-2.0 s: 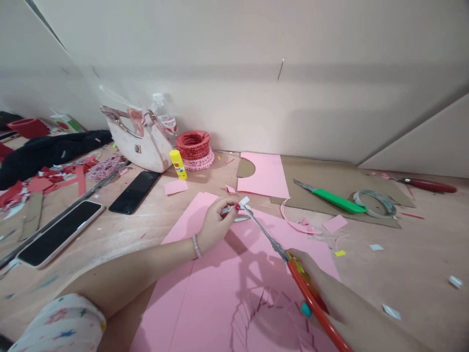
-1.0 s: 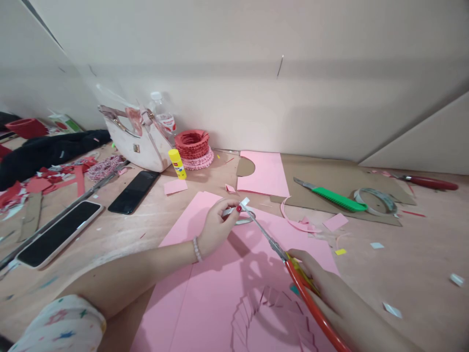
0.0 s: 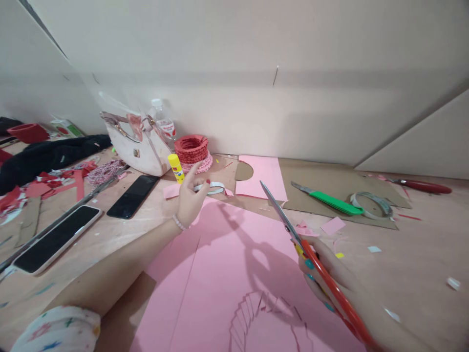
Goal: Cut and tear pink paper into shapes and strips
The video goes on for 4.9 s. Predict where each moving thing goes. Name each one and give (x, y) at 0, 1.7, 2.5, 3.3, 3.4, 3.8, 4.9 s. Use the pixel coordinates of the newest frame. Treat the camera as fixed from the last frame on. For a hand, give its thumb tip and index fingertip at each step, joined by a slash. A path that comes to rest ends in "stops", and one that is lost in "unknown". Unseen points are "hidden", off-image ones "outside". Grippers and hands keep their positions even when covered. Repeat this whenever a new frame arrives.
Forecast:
red and yellow scissors: (304, 246) (314, 219) stops
small white tape piece: hidden (274, 233) (290, 273) (278, 270) (277, 270) (273, 269) (267, 269)
round pleated pink paper piece: (267, 327) (267, 327) (267, 327) (262, 314) stops
left hand: (210, 182)/(205, 164) (253, 267)/(274, 234) (258, 302)/(298, 281) (251, 286)/(261, 283) (250, 279)/(262, 278) (257, 286)/(261, 284) (256, 285)/(255, 284)

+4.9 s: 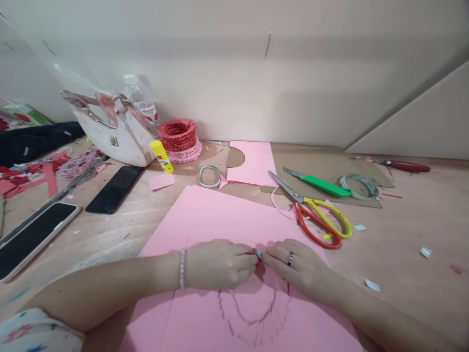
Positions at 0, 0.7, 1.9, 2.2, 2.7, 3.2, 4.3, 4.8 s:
small white tape piece: (259, 254) hidden hidden hidden hidden hidden (257, 246) (263, 221)
round pleated pink paper piece: (254, 296) (254, 296) (254, 295) (254, 294) (255, 294) (254, 297) (255, 285) (258, 255)
left hand: (248, 271)/(248, 269) (248, 267)/(249, 266) (246, 267)/(255, 262) (246, 266)/(258, 264) (245, 264)/(264, 258) (246, 261)/(264, 252) (237, 252)/(256, 239) (240, 235)/(246, 224)
right hand: (274, 260)/(261, 256) (270, 256)/(271, 269) (276, 266)/(267, 268) (277, 263)/(264, 265) (276, 254)/(267, 257) (279, 262)/(265, 264) (269, 253)/(257, 243) (280, 237)/(277, 239)

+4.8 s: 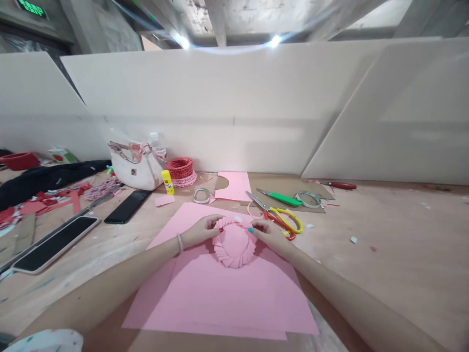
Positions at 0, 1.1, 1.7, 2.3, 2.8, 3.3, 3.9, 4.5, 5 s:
red and yellow scissors: (271, 211) (271, 211) (271, 211) (271, 211) (271, 211) (271, 211) (269, 211) (281, 206) (281, 206)
round pleated pink paper piece: (234, 242) (238, 228) (238, 228) (231, 214) (219, 194) (212, 180) stops
large pink paper sheet: (231, 269) (231, 269) (231, 269) (231, 269) (231, 269) (231, 269) (227, 263) (227, 259) (223, 259)
right hand: (249, 229)/(249, 233) (258, 232)/(250, 228) (255, 223)/(253, 229) (255, 224)/(253, 214) (253, 233)/(248, 225) (255, 232)/(247, 225) (269, 218)/(270, 210) (258, 258)/(249, 236) (232, 266)/(224, 239)

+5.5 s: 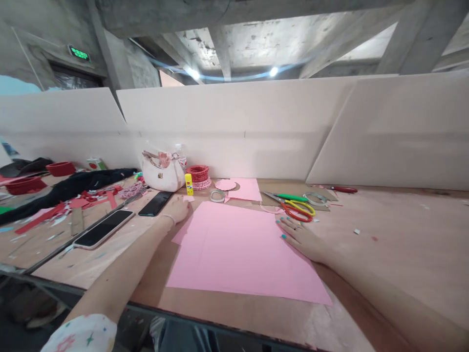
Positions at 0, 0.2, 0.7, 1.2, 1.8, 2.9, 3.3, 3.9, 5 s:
large pink paper sheet: (238, 246) (238, 246) (238, 246) (238, 246) (238, 246) (238, 246) (238, 246) (238, 246) (266, 252)
left hand: (196, 209)/(193, 205) (187, 206)/(187, 205) (191, 205)/(185, 211) (245, 270)/(243, 269) (247, 273)/(245, 273) (245, 271)/(246, 273) (242, 277)/(240, 281) (243, 279)/(237, 279) (240, 263)/(245, 263)
right hand: (283, 236)/(277, 224) (282, 234)/(277, 222) (283, 234)/(278, 222) (284, 236)/(278, 222) (284, 236)/(279, 224) (284, 236)/(279, 224) (291, 237)/(285, 228) (298, 240)/(287, 234) (297, 240)/(289, 228)

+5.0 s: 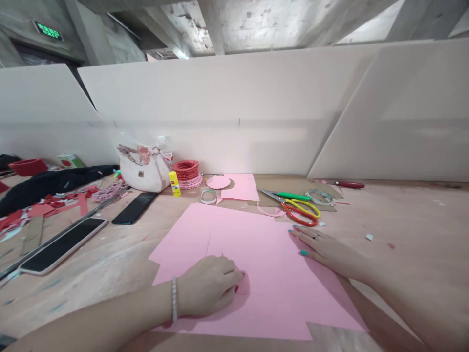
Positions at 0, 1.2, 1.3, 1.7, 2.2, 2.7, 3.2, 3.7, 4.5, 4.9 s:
large pink paper sheet: (264, 264) (251, 263) (252, 259) stops
left hand: (232, 285)/(239, 284) (222, 285)/(236, 250) (222, 287)/(236, 250) (222, 289)/(236, 251) (221, 287)/(236, 251) (221, 287)/(236, 251) (222, 282)/(236, 250) (222, 261)/(236, 251) stops
right hand: (301, 250)/(291, 233) (254, 338)/(230, 323) (253, 337)/(226, 323) (250, 327)/(229, 320) stops

